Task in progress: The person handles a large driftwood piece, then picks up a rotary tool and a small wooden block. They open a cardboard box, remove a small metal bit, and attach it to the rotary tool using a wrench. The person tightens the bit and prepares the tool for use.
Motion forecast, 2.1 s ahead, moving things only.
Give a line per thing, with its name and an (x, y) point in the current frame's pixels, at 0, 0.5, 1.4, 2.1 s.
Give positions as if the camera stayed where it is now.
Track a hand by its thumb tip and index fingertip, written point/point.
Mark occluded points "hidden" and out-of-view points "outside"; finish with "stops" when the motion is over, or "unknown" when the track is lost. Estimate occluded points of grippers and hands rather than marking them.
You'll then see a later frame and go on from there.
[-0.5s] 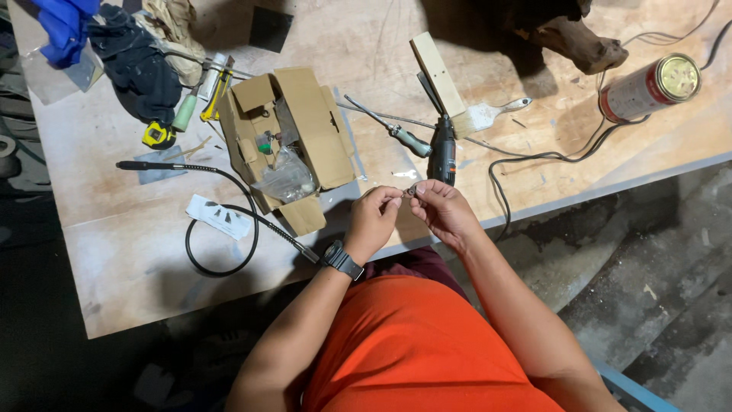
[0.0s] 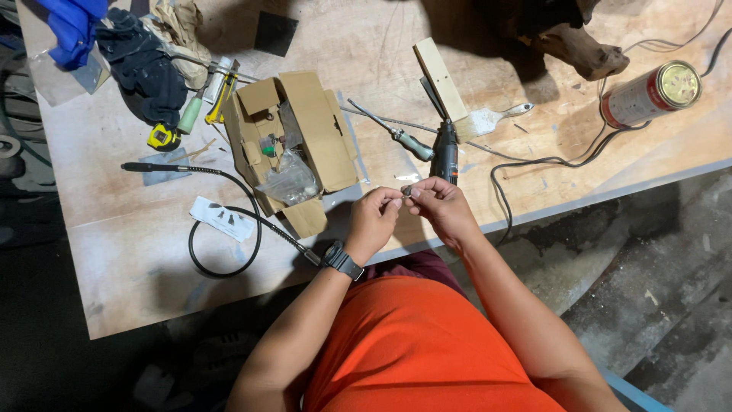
small dark round disc: (408, 191) (399, 194) (392, 199) (394, 199)
small metal bit: (404, 195) (395, 195) (353, 195) (358, 216)
left hand: (395, 199)/(400, 195) (387, 192)/(393, 184) (349, 202)/(353, 191) (357, 221)/(359, 209)
right hand: (411, 191)/(411, 189) (407, 196)/(404, 185) (396, 193)/(390, 189) (413, 182)/(410, 178)

